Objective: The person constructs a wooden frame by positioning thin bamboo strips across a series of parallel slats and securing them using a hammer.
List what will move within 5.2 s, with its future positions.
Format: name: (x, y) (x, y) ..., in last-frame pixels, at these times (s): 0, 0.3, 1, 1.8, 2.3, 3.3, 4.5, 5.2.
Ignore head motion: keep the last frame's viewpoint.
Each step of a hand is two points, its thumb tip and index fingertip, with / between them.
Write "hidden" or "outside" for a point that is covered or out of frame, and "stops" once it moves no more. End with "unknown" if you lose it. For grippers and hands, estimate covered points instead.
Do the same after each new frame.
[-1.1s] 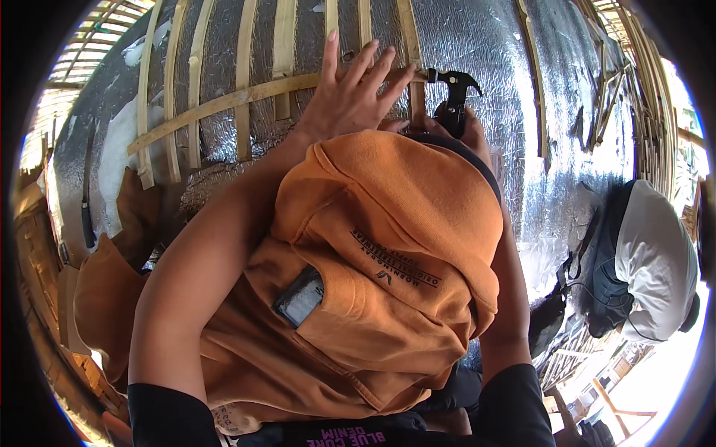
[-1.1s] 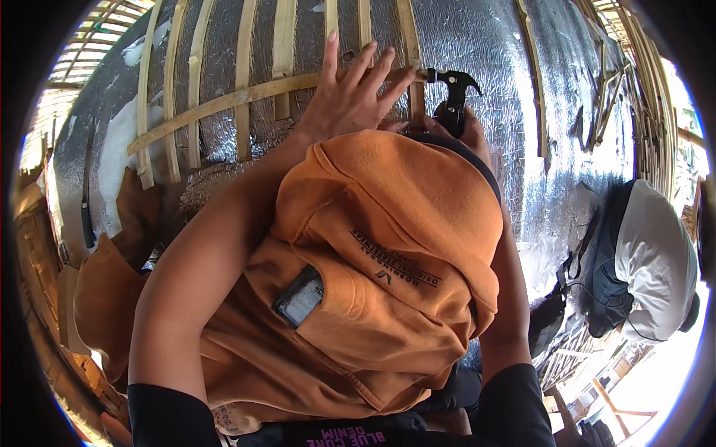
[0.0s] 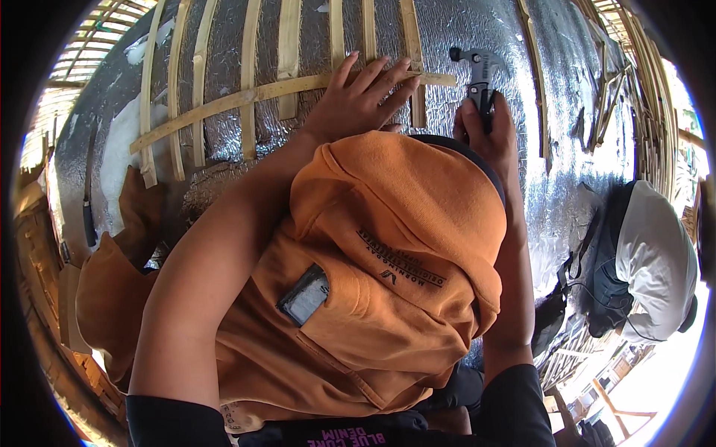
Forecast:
black claw hammer: (480, 80) (462, 92) (470, 85) (464, 85) (494, 83) outside outside outside
bamboo slat frame: (289, 50) (289, 50) (289, 50) (289, 50) (289, 50) (282, 47) (268, 37) (263, 32)
left hand: (401, 124)/(415, 83) (399, 126)/(417, 84) (399, 128)/(418, 84) (397, 126)/(418, 83) (396, 112)/(413, 64) (160, 43)/(143, 50) (144, 45)/(133, 53) (359, 63)/(363, 32)
right hand: (460, 102)/(469, 107) (463, 113)/(475, 93) (466, 108)/(483, 87) (462, 108)/(473, 97) (458, 85)/(467, 98) (400, 2)/outside outside outside

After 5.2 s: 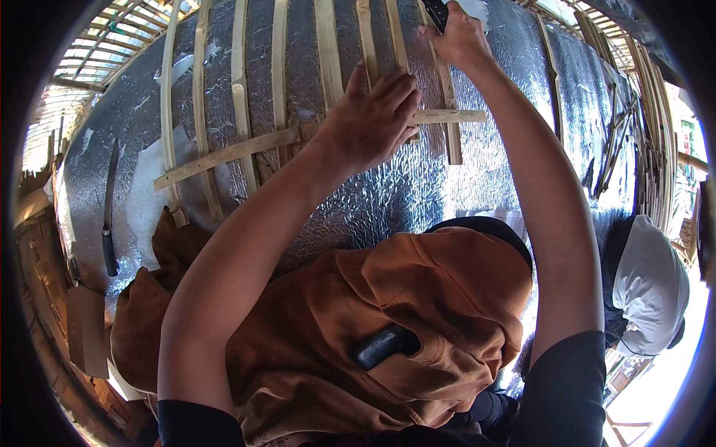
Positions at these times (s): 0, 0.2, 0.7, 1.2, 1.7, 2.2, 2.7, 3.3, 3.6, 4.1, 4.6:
black claw hammer: (436, 11) (434, 14) (452, 20) (509, 130) (525, 121) (493, 123) (522, 119) (512, 113) (529, 112) (484, 124) (490, 129)
bamboo slat frame: (313, 76) (312, 75) (318, 72) (327, 83) stops
left hand: (411, 126)/(417, 95) (409, 131)/(410, 96) (437, 128)/(432, 79) (447, 135)/(440, 74) (445, 150)/(438, 73) (444, 146)/(440, 75) stops
right hand: (422, 29)/(442, 15) (420, 29)/(444, 14) (436, 28)/(461, 16) (500, 144)/(507, 151) (506, 143)/(510, 143) (499, 140)/(501, 138) (503, 140)/(513, 136) (503, 138)/(511, 133) (509, 138)/(516, 134) (483, 146)/(492, 136) (500, 144)/(507, 137)

